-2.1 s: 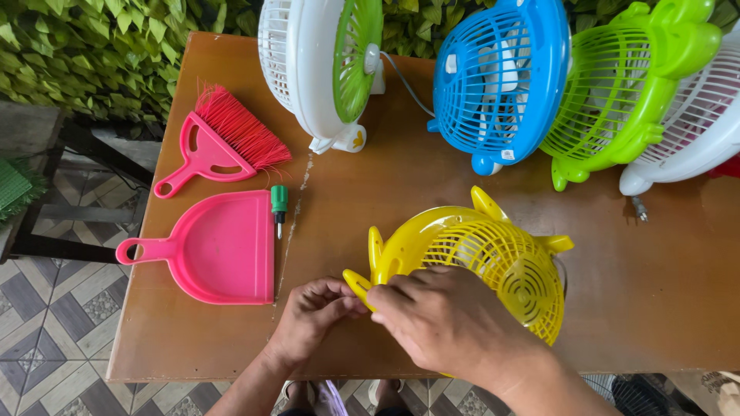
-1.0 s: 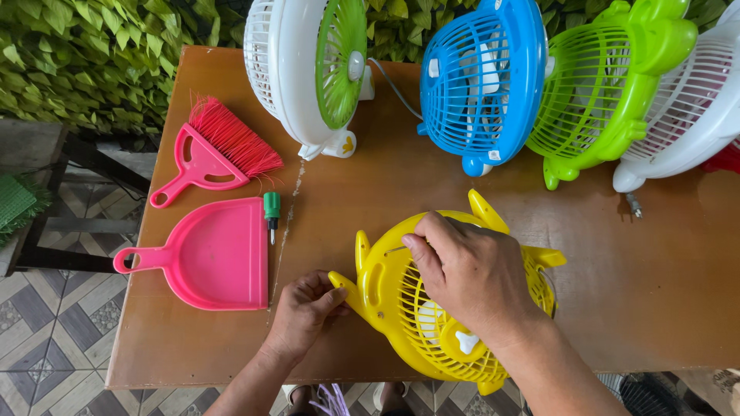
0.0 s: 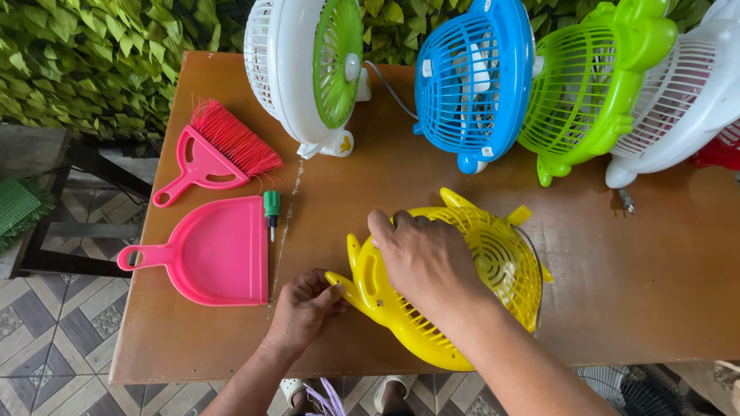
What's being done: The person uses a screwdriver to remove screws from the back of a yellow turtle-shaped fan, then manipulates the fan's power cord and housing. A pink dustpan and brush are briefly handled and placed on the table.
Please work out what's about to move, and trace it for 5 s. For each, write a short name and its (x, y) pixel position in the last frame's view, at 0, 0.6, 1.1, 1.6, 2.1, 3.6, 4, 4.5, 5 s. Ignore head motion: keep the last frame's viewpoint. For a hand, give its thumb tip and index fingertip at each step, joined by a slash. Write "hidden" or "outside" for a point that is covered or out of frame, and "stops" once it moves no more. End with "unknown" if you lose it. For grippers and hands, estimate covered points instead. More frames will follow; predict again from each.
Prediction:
left hand: (339, 286)/(343, 286) (368, 254)/(374, 236) (379, 250)/(383, 239) (375, 246)/(376, 237) (375, 247)/(372, 237) (368, 246)/(364, 239) (368, 244)/(369, 235) (361, 268)/(364, 258) (367, 257)/(367, 250)
right hand: (388, 244)/(387, 226) (370, 244)/(342, 223) (377, 239)/(371, 228) (378, 240)/(366, 230) (375, 247)/(364, 231) (357, 227)/(355, 216) (357, 224)/(370, 214) (355, 257)/(349, 245) (365, 250)/(354, 236)

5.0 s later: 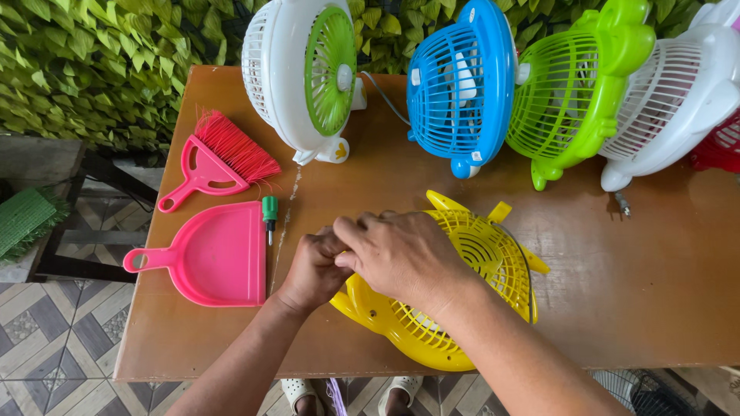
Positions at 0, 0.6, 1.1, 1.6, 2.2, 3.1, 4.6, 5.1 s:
left hand: (368, 260)/(368, 253) (370, 252)/(373, 246) (375, 257)/(371, 249) (377, 249)/(379, 242) (375, 249)/(378, 244) (370, 249)/(363, 236) (370, 250)/(371, 249) (376, 253)/(376, 246)
right hand: (364, 252)/(353, 238) (361, 250)/(354, 232) (367, 241)/(363, 228) (364, 250)/(360, 236) (366, 247)/(362, 237) (358, 235)/(370, 227) (364, 247)/(360, 235) (360, 236)/(371, 227)

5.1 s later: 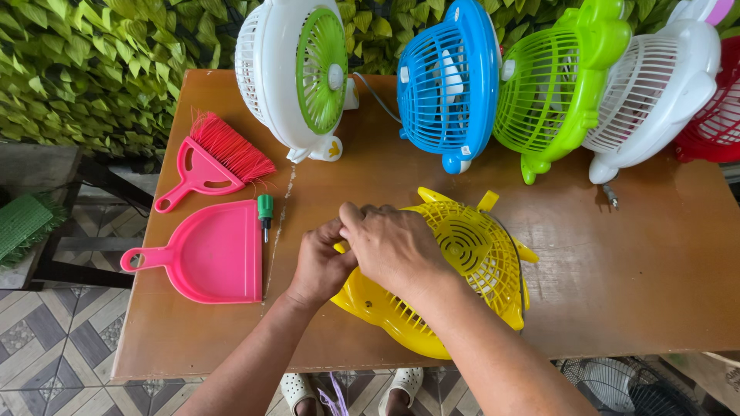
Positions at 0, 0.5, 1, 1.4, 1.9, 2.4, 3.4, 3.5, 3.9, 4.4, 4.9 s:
left hand: (362, 250)/(362, 244) (356, 247)/(358, 248) (358, 251)/(359, 245) (358, 244)/(360, 237) (357, 252)/(347, 233) (430, 331)/(459, 301) (433, 349)/(465, 327) (433, 348)/(466, 328) (439, 360)/(461, 339) (452, 373)/(463, 349) (456, 376)/(464, 362)
right hand: (344, 233)/(355, 224) (347, 237)/(346, 227) (352, 244)/(345, 231) (353, 239)/(354, 227) (355, 232)/(361, 228) (504, 360)/(506, 345) (462, 374)/(456, 355) (458, 376)/(452, 353) (463, 370)/(449, 347) (468, 372)/(463, 358) (468, 397)/(469, 378)

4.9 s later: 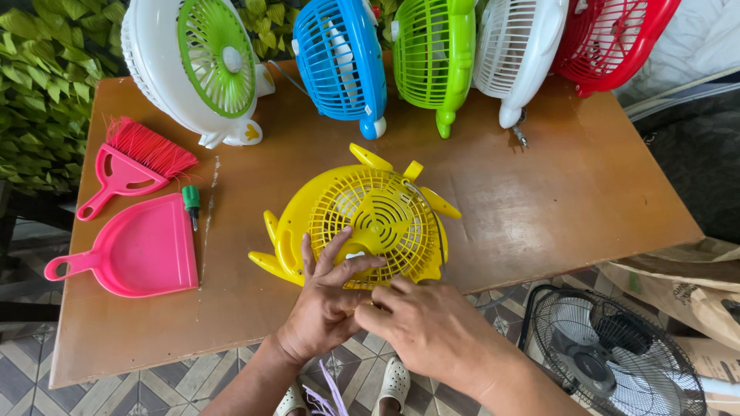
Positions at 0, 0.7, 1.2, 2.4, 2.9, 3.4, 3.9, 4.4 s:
left hand: (381, 320)/(385, 305) (375, 323)/(380, 303) (372, 322)/(382, 300) (370, 330)/(377, 306) (376, 321)/(381, 302) (378, 320)/(377, 301) (377, 320)/(381, 292) (354, 317)/(371, 303)
right hand: (382, 330)/(379, 313) (369, 336)/(368, 317) (369, 325)/(375, 313) (367, 337)/(375, 313) (382, 325)/(374, 314) (372, 329)/(374, 303) (374, 317)/(382, 306) (376, 320)/(377, 304)

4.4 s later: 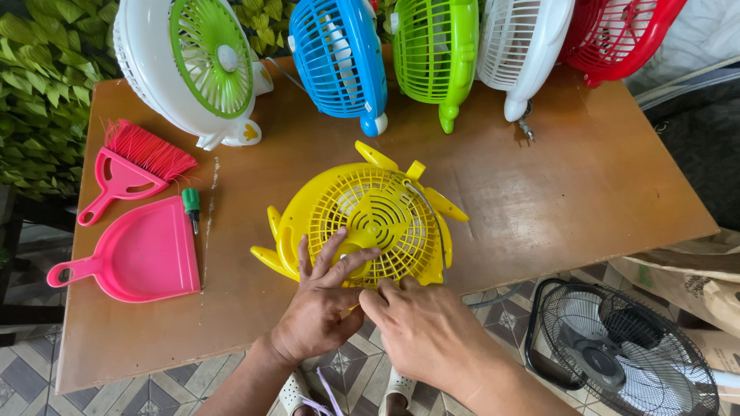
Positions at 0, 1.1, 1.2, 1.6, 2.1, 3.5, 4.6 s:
yellow plastic fan: (363, 230) (360, 229) (360, 230) (362, 230) (367, 236) (369, 228) (377, 224)
left hand: (358, 317)/(375, 303) (347, 316)/(371, 264) (347, 316)/(372, 263) (346, 314)/(372, 262) (398, 293)/(405, 253) (431, 320)/(454, 269) (433, 307)/(440, 292)
right hand: (380, 321)/(380, 304) (363, 315)/(342, 292) (362, 318)/(348, 292) (369, 314)/(353, 296) (471, 302)/(482, 297) (419, 322)/(406, 267) (452, 310)/(449, 300)

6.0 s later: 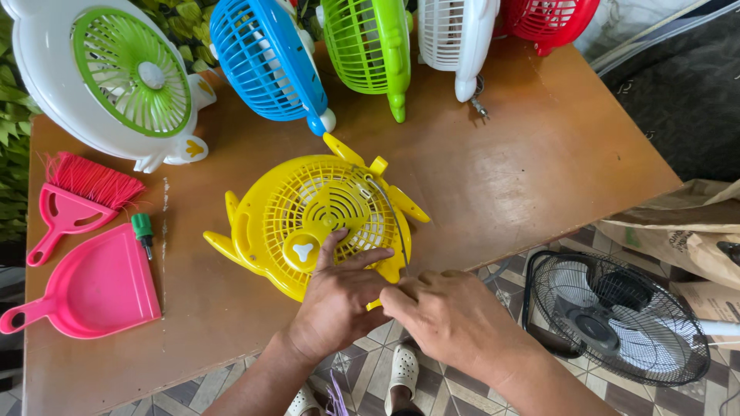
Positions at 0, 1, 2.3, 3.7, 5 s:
yellow plastic fan: (321, 229) (324, 229) (323, 225) (326, 228) (334, 217)
left hand: (387, 315)/(390, 295) (384, 323)/(394, 297) (387, 311)/(396, 284) (388, 314)/(387, 294) (396, 259)/(419, 218)
right hand: (398, 323)/(396, 303) (401, 329)/(400, 311) (401, 320)/(402, 306) (389, 322)/(393, 299) (482, 241)/(482, 236)

